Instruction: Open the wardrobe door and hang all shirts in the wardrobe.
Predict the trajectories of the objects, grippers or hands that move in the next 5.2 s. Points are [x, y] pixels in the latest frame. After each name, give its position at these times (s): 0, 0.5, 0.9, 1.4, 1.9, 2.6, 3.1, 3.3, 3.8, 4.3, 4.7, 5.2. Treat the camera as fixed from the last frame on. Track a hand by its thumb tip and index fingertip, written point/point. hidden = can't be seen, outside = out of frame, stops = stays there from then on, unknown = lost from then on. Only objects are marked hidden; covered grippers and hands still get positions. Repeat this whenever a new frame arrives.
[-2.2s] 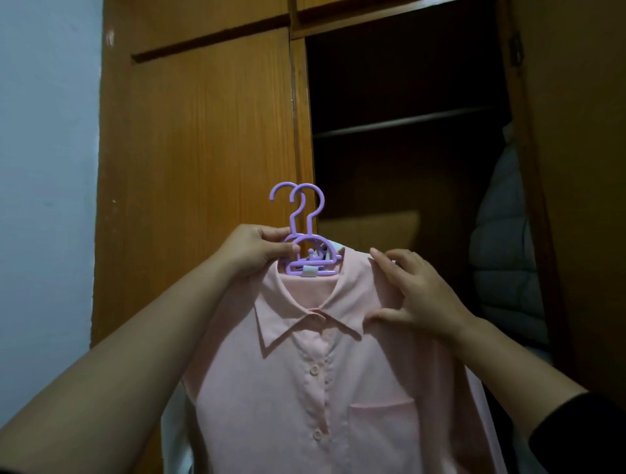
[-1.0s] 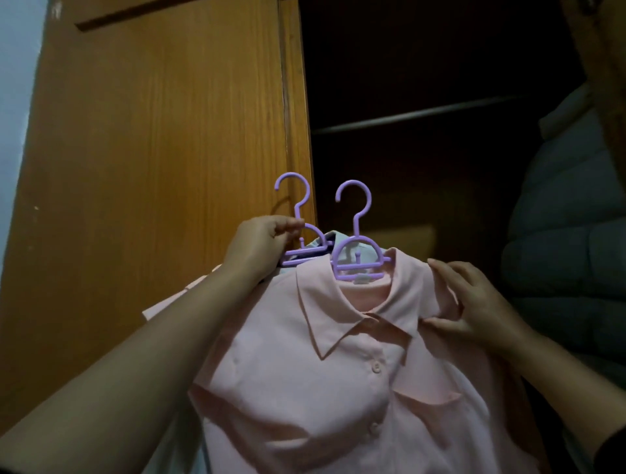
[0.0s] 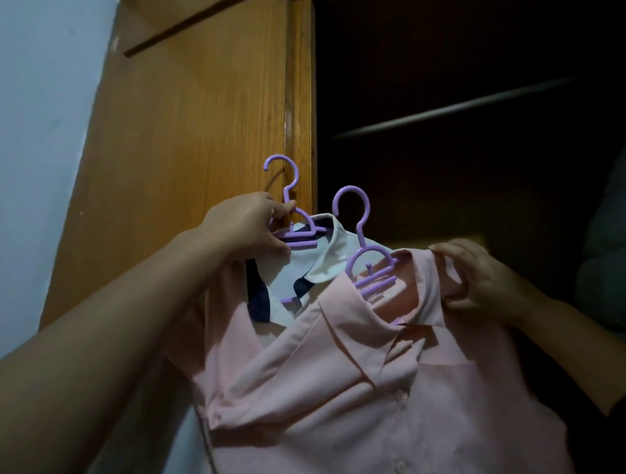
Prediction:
pink shirt on purple hanger: [391, 391] [359, 369] [318, 374] [303, 367] [301, 374] [298, 368] [297, 380] [291, 385] [280, 396] [283, 408] [272, 398] [297, 379]
white shirt with navy-lined collar on hanger: [289, 288] [149, 445] outside [81, 460] [93, 459] [98, 455] outside outside outside [389, 262] [388, 275] [407, 267]
left hand: [293, 245]/[297, 195] [298, 240]/[296, 205] [294, 243]/[293, 207] [297, 244]/[297, 208] [292, 252]/[294, 212] [284, 246]/[287, 206] [224, 247]/[233, 230] [185, 240]/[207, 236] [143, 230]/[173, 271] [193, 250]/[209, 258] [254, 272]/[252, 213] [270, 264]/[279, 218]
right hand: [446, 308]/[430, 248] [419, 299]/[414, 245] [377, 308]/[374, 251] [365, 302]/[361, 233] [296, 272]/[308, 212] [283, 266]/[297, 207] [281, 266]/[296, 211] [280, 270]/[292, 214] [280, 273]/[294, 218] [274, 280]/[287, 222] [274, 276]/[291, 217] [301, 268]/[314, 209]

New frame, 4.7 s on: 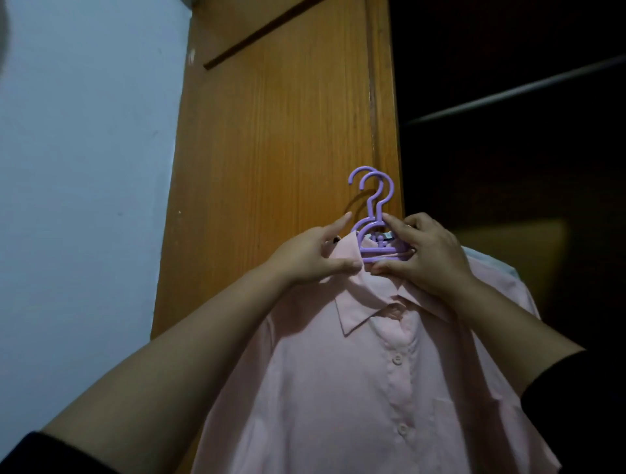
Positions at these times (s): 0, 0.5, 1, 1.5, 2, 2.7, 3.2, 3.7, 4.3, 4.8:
pink shirt on purple hanger: [381, 371] [415, 350] [458, 329] [444, 337] [450, 341] [532, 310] [535, 290] [567, 266] [554, 225] [529, 209]
white shirt with navy-lined collar on hanger: [489, 264] [508, 256] [425, 208] [361, 229] [364, 242] [338, 315] [358, 304] [393, 280] [409, 249] [411, 232]
left hand: [358, 262]/[349, 209] [368, 255]/[372, 212] [384, 231]/[389, 214] [375, 206]/[375, 194] [379, 219]/[368, 195] [381, 195]/[364, 168] [394, 195]/[386, 160] [388, 186]/[377, 155] [401, 172]/[373, 140] [410, 158]/[385, 125]
right hand: [372, 266]/[384, 211] [399, 258]/[406, 203] [477, 271]/[480, 217] [496, 276]/[503, 223] [495, 282]/[498, 233] outside [585, 202]/outside [591, 176]/[588, 163] [541, 146]/[554, 127] [525, 133]/[538, 114]

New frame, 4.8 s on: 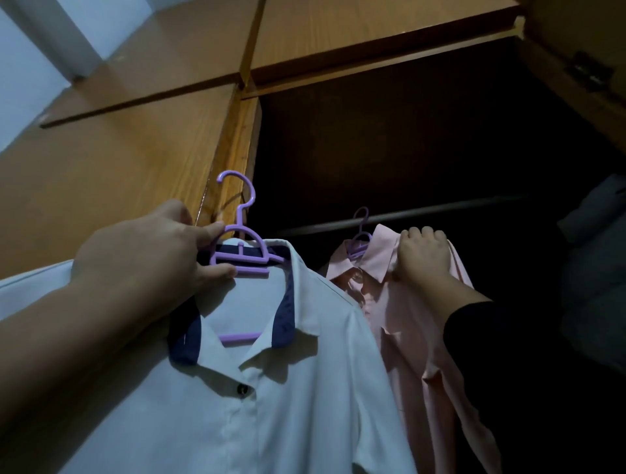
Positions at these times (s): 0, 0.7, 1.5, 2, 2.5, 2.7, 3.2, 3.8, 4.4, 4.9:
pink shirt on purple hanger: [411, 347] [446, 364] [471, 264] stops
white shirt with navy-lined collar on hanger: [235, 391] [239, 396] [226, 473] outside [366, 441] [383, 420] [371, 406] [373, 378] [401, 363] [456, 375]
left hand: [233, 267]/[223, 219] [232, 274]/[223, 224] [214, 302]/[216, 244] [219, 285]/[209, 225] [203, 288]/[193, 231] [203, 290]/[190, 232] [229, 306]/[189, 228] [236, 302]/[186, 222] [236, 308]/[187, 221] [244, 306]/[189, 224]
right hand: [398, 255]/[407, 238] [423, 267]/[426, 235] [328, 379]/[338, 276] [371, 372]/[373, 283] [434, 335]/[447, 284] [453, 330]/[468, 284] [417, 316]/[443, 260] [388, 281]/[408, 242] [396, 270]/[407, 236] [479, 269]/[479, 253]

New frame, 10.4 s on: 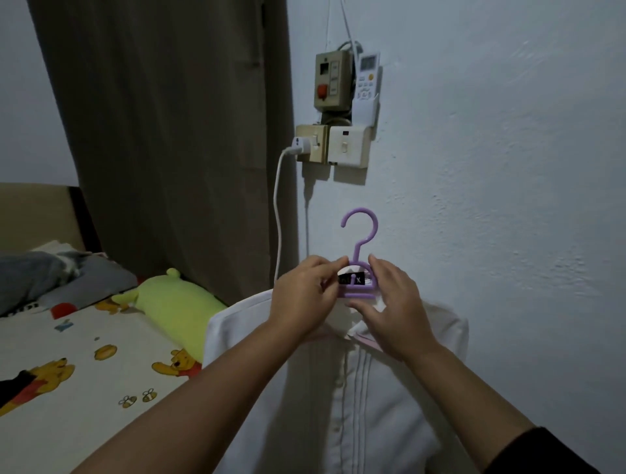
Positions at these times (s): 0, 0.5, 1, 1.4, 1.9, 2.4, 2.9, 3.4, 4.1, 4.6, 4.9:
white shirt with pink-trimmed collar on hanger: [337, 396] [352, 420] [324, 470] [300, 453] [297, 451] [292, 448] [278, 428] [303, 381] outside hidden hidden
blue striped shirt on purple hanger: [331, 325] [331, 325] [331, 325] [331, 325] [332, 351] [324, 339] [352, 308] [183, 289] outside hidden hidden
left hand: [337, 273]/[345, 250] [344, 300]/[352, 282] [262, 352]/[259, 373] [250, 368]/[245, 376] [240, 369]/[245, 392] [249, 347]/[253, 361] [273, 321]/[266, 299] [315, 273]/[322, 220] outside unknown
right hand: [347, 297]/[368, 258] [354, 325]/[368, 284] [313, 395]/[308, 343] [287, 392]/[283, 349] [285, 394]/[280, 357] [284, 386]/[282, 346] [286, 338]/[296, 300] [324, 273]/[345, 223] unknown

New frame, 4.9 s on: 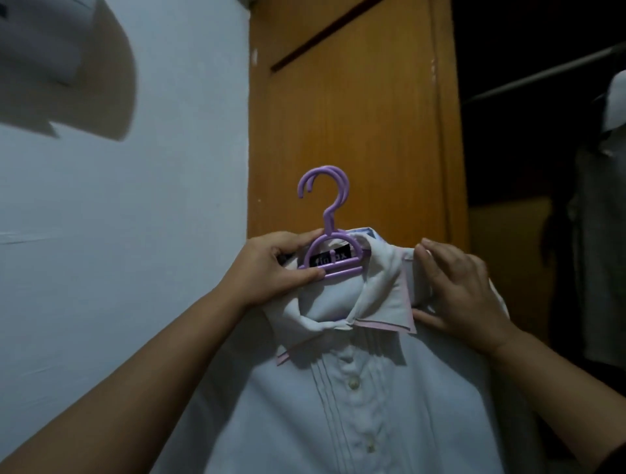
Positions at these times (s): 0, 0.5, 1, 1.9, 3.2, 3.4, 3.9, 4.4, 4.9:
white shirt with pink-trimmed collar on hanger: [352, 381] [487, 382] [540, 343] [562, 290] [618, 257] [625, 229] [623, 199] outside outside
blue striped shirt on purple hanger: [364, 233] [485, 221] [385, 294] [377, 296] [445, 277] [455, 260] [462, 242] [459, 243] [466, 263]
left hand: [325, 274]/[324, 225] [446, 266]/[448, 218] [461, 224]/[448, 177] [425, 204]/[415, 168] [463, 196]/[456, 160] [476, 187]/[464, 152] [485, 184]/[471, 150] [479, 187]/[469, 154] [487, 193]/[474, 159]
right hand: [405, 308]/[417, 242] [548, 298]/[572, 238] [613, 272]/[625, 221] outside outside outside outside outside [554, 207]/[556, 162]

